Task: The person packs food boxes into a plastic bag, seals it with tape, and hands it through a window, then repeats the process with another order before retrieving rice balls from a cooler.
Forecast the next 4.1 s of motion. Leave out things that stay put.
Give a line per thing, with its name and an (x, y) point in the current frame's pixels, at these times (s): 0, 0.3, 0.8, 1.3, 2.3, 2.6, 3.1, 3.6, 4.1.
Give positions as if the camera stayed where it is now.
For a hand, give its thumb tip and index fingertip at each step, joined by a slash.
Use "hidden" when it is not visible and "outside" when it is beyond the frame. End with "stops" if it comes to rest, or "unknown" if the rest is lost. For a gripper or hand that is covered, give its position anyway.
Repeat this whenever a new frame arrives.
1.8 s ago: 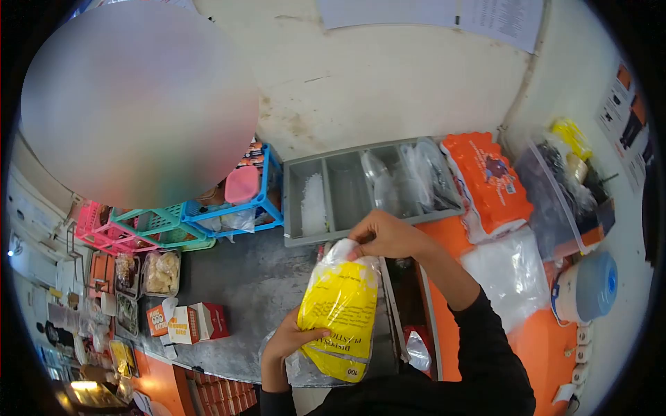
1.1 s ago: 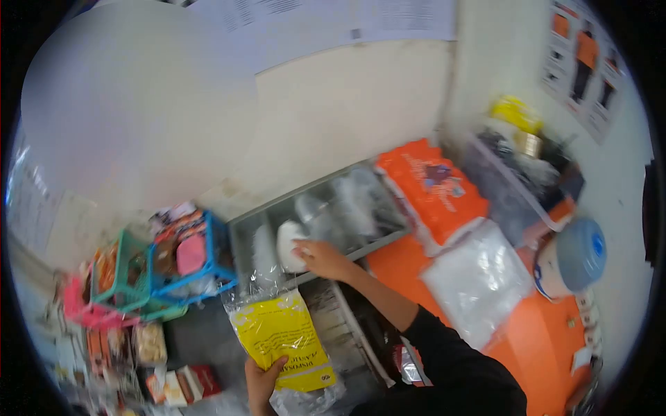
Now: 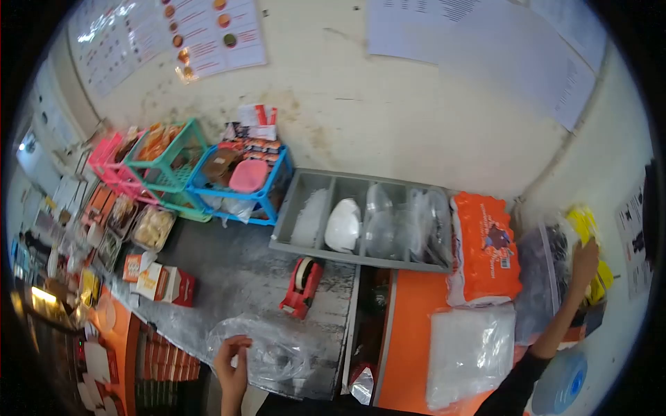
clear plastic bag: (268, 352) (268, 352) (257, 349) (257, 346) (208, 342) (208, 342) (227, 342) (192, 337) (170, 349)
stack of red and white food boxes with receipt: (165, 284) (165, 284) (165, 284) (165, 284) (170, 329) (260, 347) (254, 346) (249, 342) (242, 342)
clear plastic glove: hidden hidden (334, 225) (241, 353) hidden hidden hidden hidden hidden
left hand: (243, 347)/(245, 339) (205, 374)/(203, 365) (221, 370)/(213, 359) (158, 329)/(155, 317) (144, 338)/(146, 313) (233, 354)/(229, 332) (232, 333)/(231, 321) (209, 340)/(205, 318) (201, 359)/(194, 341)
right hand: (581, 241)/(590, 239) (335, 225)/(339, 225) (336, 214)/(339, 209) (241, 357)/(248, 356) (163, 335)/(189, 313) (262, 354)/(288, 336) (230, 335)/(221, 316) (252, 370)/(240, 360) (244, 385)/(222, 355)

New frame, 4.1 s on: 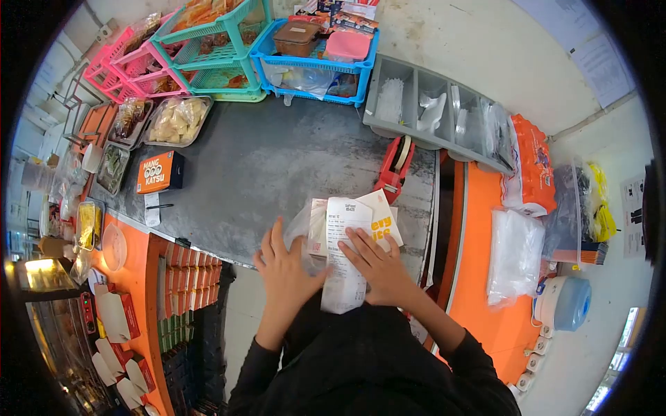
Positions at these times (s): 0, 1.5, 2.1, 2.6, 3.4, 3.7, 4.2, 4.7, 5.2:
clear plastic bag: (338, 241) (380, 250) (385, 244) (366, 237) (350, 277) (325, 275) (261, 194) (369, 210) (340, 177)
stack of red and white food boxes with receipt: (355, 229) (352, 229) (352, 239) (345, 244) (349, 263) (340, 276) (265, 209) (353, 230) (341, 214)
left hand: (308, 262)/(299, 237) (346, 270)/(349, 237) (332, 245)/(336, 221) (338, 255)/(336, 244) (331, 304)/(356, 252) (325, 292)/(345, 286) (251, 189)/(247, 187) (330, 227)/(333, 223) (341, 239)/(342, 230)
right hand: (364, 284)/(343, 247) (354, 279)/(346, 251) (473, 311)/(488, 284) (362, 244)/(353, 241) (320, 316)/(310, 313) (293, 279)/(290, 266) (274, 250)/(293, 202) (318, 197)/(290, 197) (387, 88)/(391, 87)

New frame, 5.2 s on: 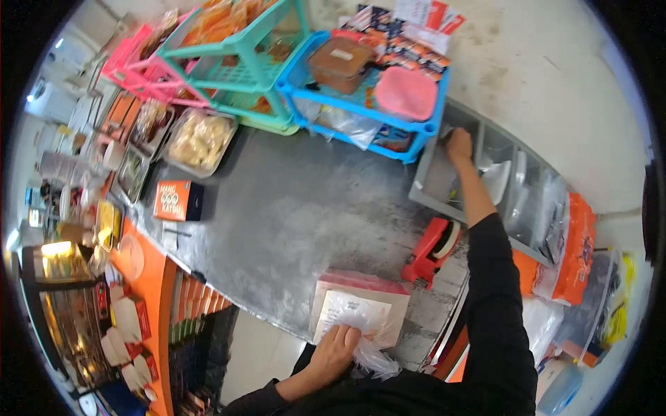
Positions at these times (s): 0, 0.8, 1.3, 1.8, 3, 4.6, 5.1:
clear plastic bag: (360, 320) (350, 344) (362, 334) (363, 335) (347, 352) outside outside
stack of red and white food boxes with receipt: (360, 309) (353, 321) (362, 325) (371, 327) (356, 331) outside outside
left hand: (352, 344)/(355, 337) (336, 338)/(351, 329) (340, 338)/(353, 326) (343, 335)/(348, 329) (337, 349)/(347, 342) (364, 361)/(367, 348) (339, 396)/(342, 391)
right hand: (444, 139)/(449, 137) (398, 357)/(398, 354) (352, 347)/(355, 346) (365, 353)/(373, 350) (379, 351)/(382, 342) outside outside

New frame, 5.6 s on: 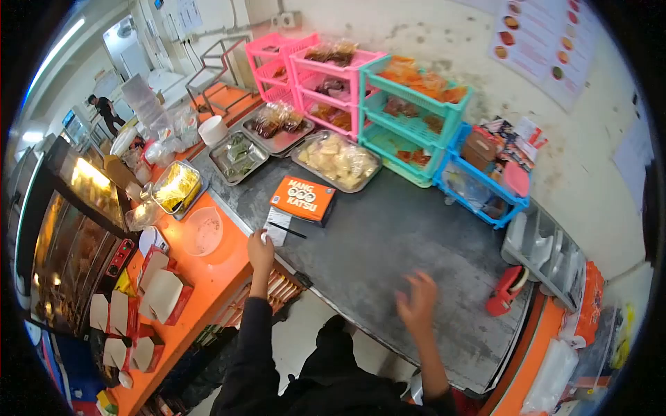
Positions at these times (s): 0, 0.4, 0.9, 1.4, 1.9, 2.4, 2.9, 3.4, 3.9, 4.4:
orange Mang Katsu box: (303, 199) (304, 198) (433, 295) (464, 301) (458, 302) (457, 302) (462, 300) stops
white paper receipt: (277, 226) (278, 224) (384, 240) (418, 255) (418, 255) (418, 255) (418, 255) (442, 300) (447, 294) (447, 296)
black pen: (287, 230) (289, 231) (369, 281) (422, 280) stops
left hand: (269, 237)/(265, 230) (279, 221)/(274, 207) (381, 252)/(385, 236) (450, 307)/(458, 295) (455, 322)/(457, 318) (448, 320)/(459, 317) (417, 242)/(408, 222) (440, 302)/(444, 282) (446, 302)/(448, 273) (445, 304)/(448, 275)
right hand: (405, 298)/(414, 282) (304, 220)/(299, 187) (431, 314)/(438, 280) (510, 308)/(513, 307) (495, 315)/(493, 315) (456, 323)/(471, 328) (501, 321)/(513, 317) (509, 310)/(508, 307) (487, 298)/(490, 300) (458, 277)/(463, 272)

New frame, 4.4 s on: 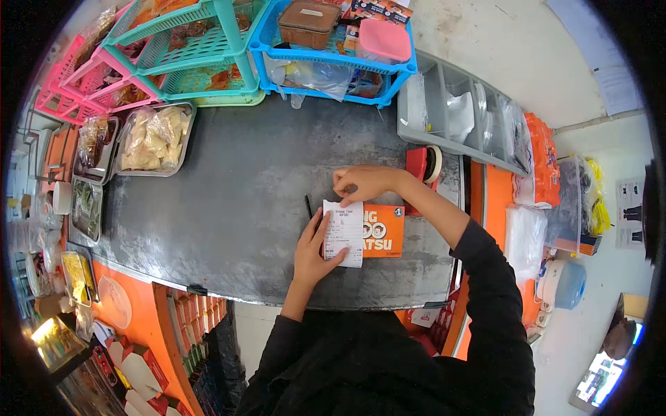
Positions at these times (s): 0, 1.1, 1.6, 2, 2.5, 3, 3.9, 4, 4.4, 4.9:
clear plastic bag: (520, 346) (520, 346) (553, 351) (579, 353) (610, 352) hidden hidden hidden hidden hidden
stack of red and white food boxes with receipt: (518, 347) (518, 347) (552, 352) (578, 355) (608, 355) hidden hidden hidden hidden hidden
clear plastic bag: hidden hidden hidden hidden hidden (513, 245) (444, 376) (426, 340) (397, 344) (399, 301)

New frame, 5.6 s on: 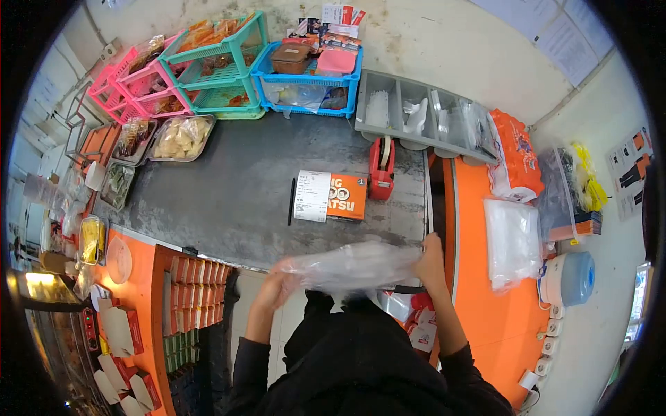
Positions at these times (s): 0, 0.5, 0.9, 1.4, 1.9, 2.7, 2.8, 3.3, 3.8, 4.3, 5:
orange Mang Katsu box: (333, 196) (333, 196) (333, 196) (333, 196) (333, 196) (333, 196) (333, 196) (329, 193) (337, 280) (337, 246) (338, 255)
white paper receipt: (312, 196) (312, 196) (312, 196) (312, 196) (312, 196) (312, 196) (312, 196) (311, 196) (337, 286) (323, 255) (319, 254)
clear plastic bag: (354, 266) (363, 258) (351, 263) (362, 263) (377, 241) (368, 254) (354, 248) (339, 268) (311, 252) (323, 257) (327, 265)
clear plastic glove: hidden hidden hidden hidden (433, 98) (444, 117) (345, 242) hidden hidden hidden hidden
left hand: (296, 278)/(295, 265) (352, 279)/(342, 258) (330, 281)/(318, 266) (343, 271)/(342, 255) (358, 285)/(358, 268) (342, 274)/(321, 251) (337, 277)/(315, 252) (312, 288)/(292, 259) (307, 281)/(283, 265) (305, 289)/(285, 262) (316, 265)/(310, 263)
right hand: (414, 252)/(425, 246) (365, 252)/(374, 230) (354, 274)/(365, 251) (402, 207)/(400, 206) (429, 99)/(430, 100) (438, 156)/(433, 146) (372, 262)/(368, 247) (326, 216)/(307, 183) (360, 291)/(311, 270) (339, 274)/(313, 242) (332, 281)/(314, 241)

